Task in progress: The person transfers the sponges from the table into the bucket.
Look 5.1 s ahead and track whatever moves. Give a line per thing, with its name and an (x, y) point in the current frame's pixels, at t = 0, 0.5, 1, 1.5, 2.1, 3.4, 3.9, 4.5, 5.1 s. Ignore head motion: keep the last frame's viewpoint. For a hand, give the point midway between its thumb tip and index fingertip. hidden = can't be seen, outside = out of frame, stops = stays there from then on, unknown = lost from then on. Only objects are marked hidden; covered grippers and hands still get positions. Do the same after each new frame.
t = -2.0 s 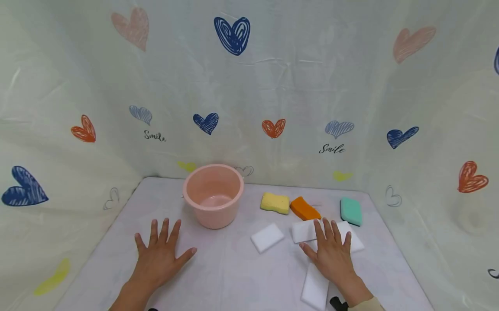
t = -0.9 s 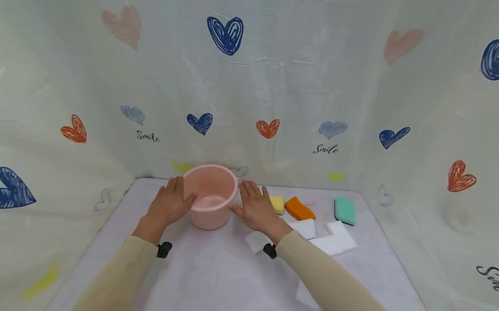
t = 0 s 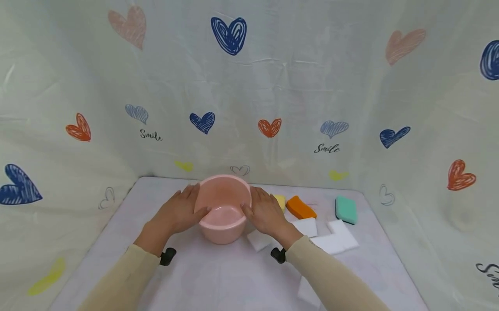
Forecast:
pink plastic bucket: (223, 208) (224, 222) (224, 246) stops
white rectangular sponge: (260, 239) (260, 239) (260, 239) (260, 239) (260, 239) (268, 222) (273, 213) (269, 200) (234, 207)
left hand: (199, 197) (198, 209) (194, 231) (190, 229) stops
right hand: (244, 195) (245, 211) (247, 237) (251, 236) (276, 228) (275, 226) (283, 216) (279, 204) (244, 210)

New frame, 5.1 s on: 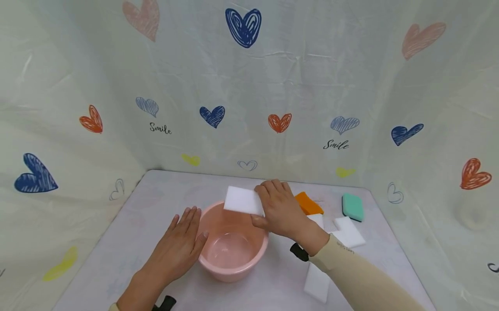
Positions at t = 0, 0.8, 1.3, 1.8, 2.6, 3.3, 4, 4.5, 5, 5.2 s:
white rectangular sponge: (245, 201) (230, 223) (231, 252) stops
white rectangular sponge: (317, 282) (317, 282) (317, 282) (317, 282) (317, 282) (317, 282) (317, 262) (310, 258) (312, 226) (312, 221)
right hand: (253, 205) (236, 228) (238, 229) (261, 214) (320, 239) (319, 264) (318, 261) (313, 261) (316, 232) (316, 226)

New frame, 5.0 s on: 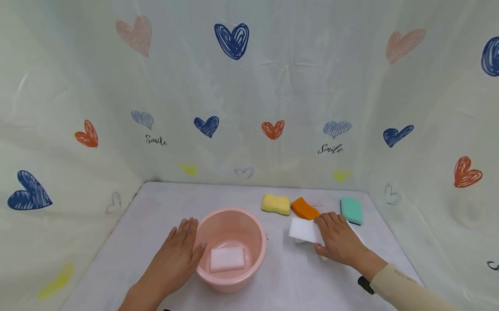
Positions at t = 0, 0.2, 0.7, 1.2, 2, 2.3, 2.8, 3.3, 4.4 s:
white rectangular sponge: (306, 231) (306, 225) (289, 205) (236, 222) (227, 243) (228, 253) stops
right hand: (314, 237) (314, 230) (300, 211) (244, 225) (234, 236) (235, 236) (263, 219) (329, 224) (339, 248)

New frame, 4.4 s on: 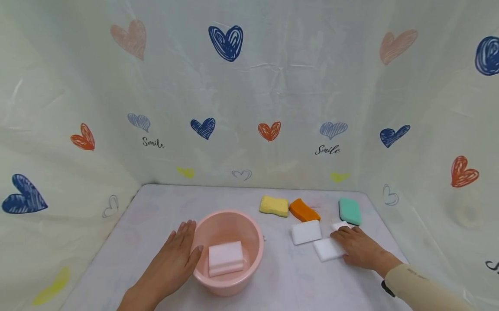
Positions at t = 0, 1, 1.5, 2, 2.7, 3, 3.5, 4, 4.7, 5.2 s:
white rectangular sponge: (330, 249) (326, 218) (311, 210) (275, 201) (230, 222) (227, 231) (226, 242) (224, 247) (225, 253) (225, 253)
right hand: (338, 249) (336, 223) (323, 215) (286, 206) (240, 225) (233, 236) (231, 245) (229, 251) (231, 250) (241, 231)

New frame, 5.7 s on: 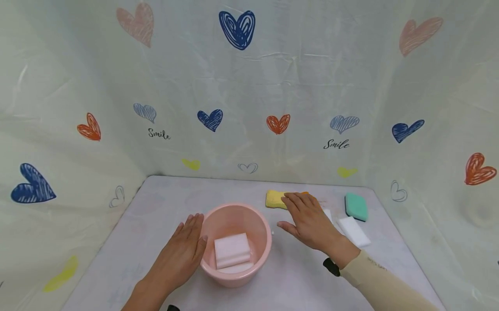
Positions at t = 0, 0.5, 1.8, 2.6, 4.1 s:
white rectangular sponge: (327, 216) (327, 216) (317, 220) (323, 212) (260, 208)
right hand: (279, 213) (314, 212) (324, 220) (332, 216) (265, 211)

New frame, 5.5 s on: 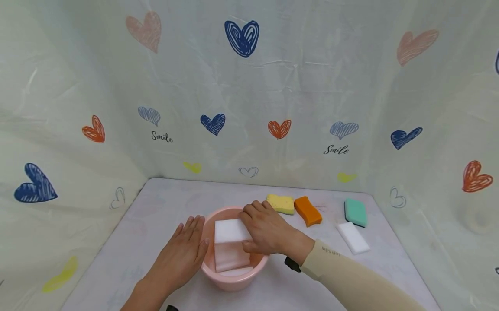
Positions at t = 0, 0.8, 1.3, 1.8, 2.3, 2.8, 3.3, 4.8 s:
white rectangular sponge: (234, 231) (235, 246) stops
white rectangular sponge: (353, 238) (353, 238) (353, 238) (353, 238) (353, 238) (356, 235) (354, 235) (253, 214)
right hand: (237, 232) (244, 228) (278, 219) (322, 220) (354, 237) (362, 248) (361, 249) (256, 218)

